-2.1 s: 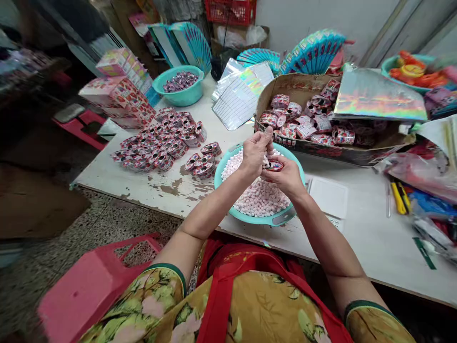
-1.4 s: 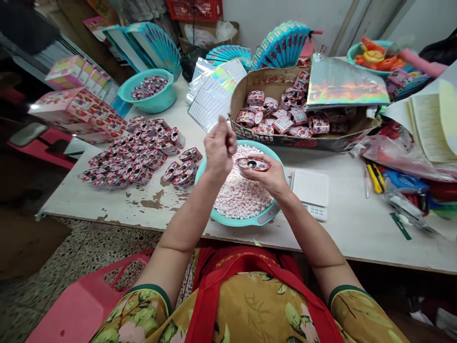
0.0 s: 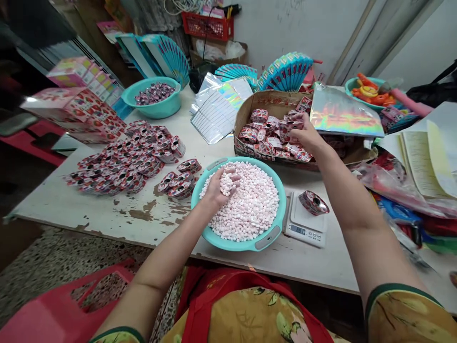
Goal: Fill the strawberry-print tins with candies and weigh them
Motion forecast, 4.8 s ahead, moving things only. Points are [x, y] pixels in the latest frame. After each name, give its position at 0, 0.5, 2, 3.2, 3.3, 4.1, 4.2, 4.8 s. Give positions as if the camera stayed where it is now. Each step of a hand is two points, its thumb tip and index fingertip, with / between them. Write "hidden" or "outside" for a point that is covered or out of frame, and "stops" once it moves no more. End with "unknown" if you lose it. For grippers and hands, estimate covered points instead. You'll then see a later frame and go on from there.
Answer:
strawberry-print tin: [313, 203] [313, 203] [313, 203] [313, 203] [323, 198] [149, 202] stops
strawberry-print tin: [296, 124] [251, 184] hidden [380, 211] [383, 215] [315, 193] [313, 190] [313, 190]
left hand: [229, 166]/[232, 173] [232, 143]/[230, 157] [254, 139]/[248, 150] [307, 189]/[319, 178] [312, 194]/[325, 185] [158, 196]/[150, 204] [157, 192]/[151, 193] [253, 184]/[250, 184]
right hand: [284, 134]/[289, 121] [240, 191]/[243, 177] unknown

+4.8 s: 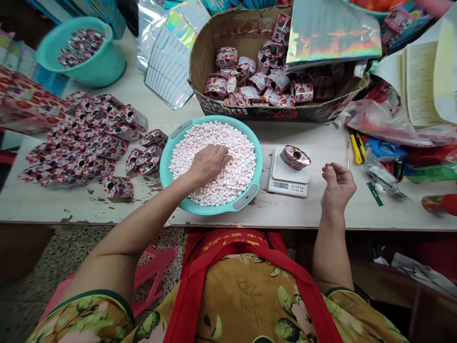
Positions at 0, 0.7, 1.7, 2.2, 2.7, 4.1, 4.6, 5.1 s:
strawberry-print tin: [295, 157] [233, 150] [294, 150] [292, 163] stops
left hand: [229, 156]/[226, 157] [177, 94]/[205, 114] [231, 157]/[221, 146] [218, 145]/[217, 145] [191, 124]/[197, 132] [198, 95]/[200, 117] [205, 89]/[201, 112] [206, 89]/[202, 108]
right hand: [330, 166]/[332, 164] [230, 158]/[231, 141] [288, 149]/[300, 134] [251, 95]/[256, 77] [262, 96]/[272, 81] unknown

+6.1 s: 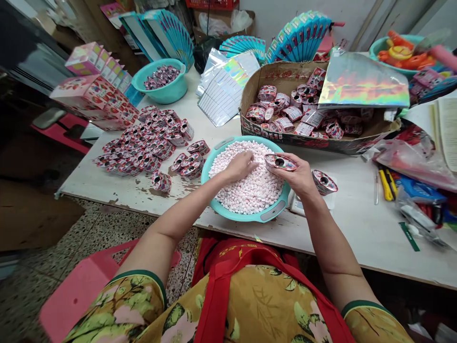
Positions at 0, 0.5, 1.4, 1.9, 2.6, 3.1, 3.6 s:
strawberry-print tin: [324, 182] [324, 182] [324, 182] [324, 182] [288, 138] [273, 167] [275, 169]
strawberry-print tin: [281, 164] [263, 167] [263, 170] [340, 189] [321, 185] hidden hidden
left hand: [256, 157]/[252, 159] [245, 122]/[247, 138] [269, 125]/[264, 144] [262, 158]/[260, 159] [280, 142]/[284, 130] [253, 144]/[266, 151] [259, 156]/[265, 155]
right hand: [271, 169]/[273, 155] [256, 174]/[255, 159] [255, 176]/[253, 165] [327, 189]/[337, 176] [314, 185]/[328, 175] [269, 177]/[272, 165] [275, 177]/[278, 165]

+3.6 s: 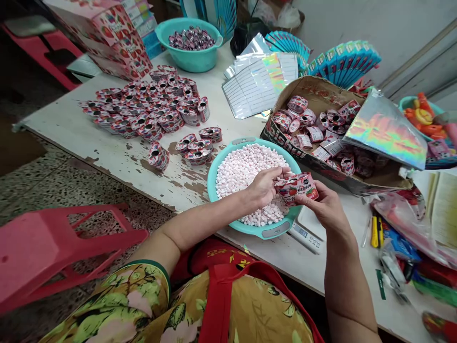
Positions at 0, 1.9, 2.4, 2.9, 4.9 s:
strawberry-print tin: [296, 188] [192, 161] [196, 164] stops
strawberry-print tin: hidden hidden [328, 166] [307, 191] hidden
left hand: [282, 167]/[290, 169] [191, 167]/[192, 157] [258, 176]/[251, 163] [273, 167]/[266, 163] [308, 135]/[296, 142]
right hand: [297, 197]/[299, 184] [298, 148]/[301, 139] [324, 169]/[337, 153] [314, 185]/[312, 175] unknown

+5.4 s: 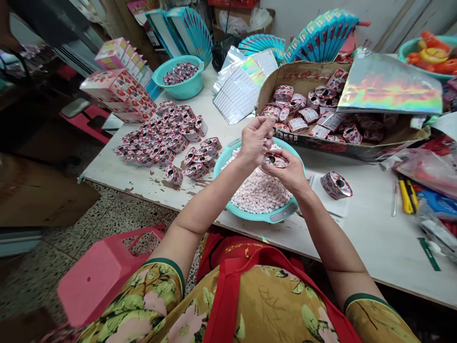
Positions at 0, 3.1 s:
strawberry-print tin: [276, 162] [344, 189]
left hand: [276, 109]/[272, 119] [265, 154]/[261, 160]
right hand: [263, 165]/[266, 154] [294, 159]/[302, 143]

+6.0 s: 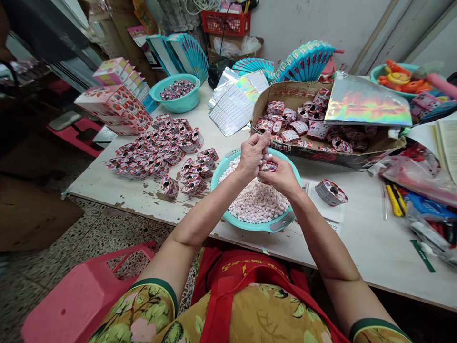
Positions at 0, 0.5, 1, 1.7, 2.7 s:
strawberry-print tin: [331, 192] [331, 192] [331, 192] [333, 200] [290, 189]
strawberry-print tin: [268, 166] [269, 168] [380, 230] [368, 234] hidden
left hand: [271, 124]/[265, 143] [273, 116]/[271, 140] [258, 160]/[258, 158] [323, 199]/[326, 199] [271, 162]/[282, 179]
right hand: [256, 171]/[258, 164] [257, 171]/[261, 163] [369, 225]/[382, 216] [360, 233]/[364, 225] [289, 190]/[288, 188]

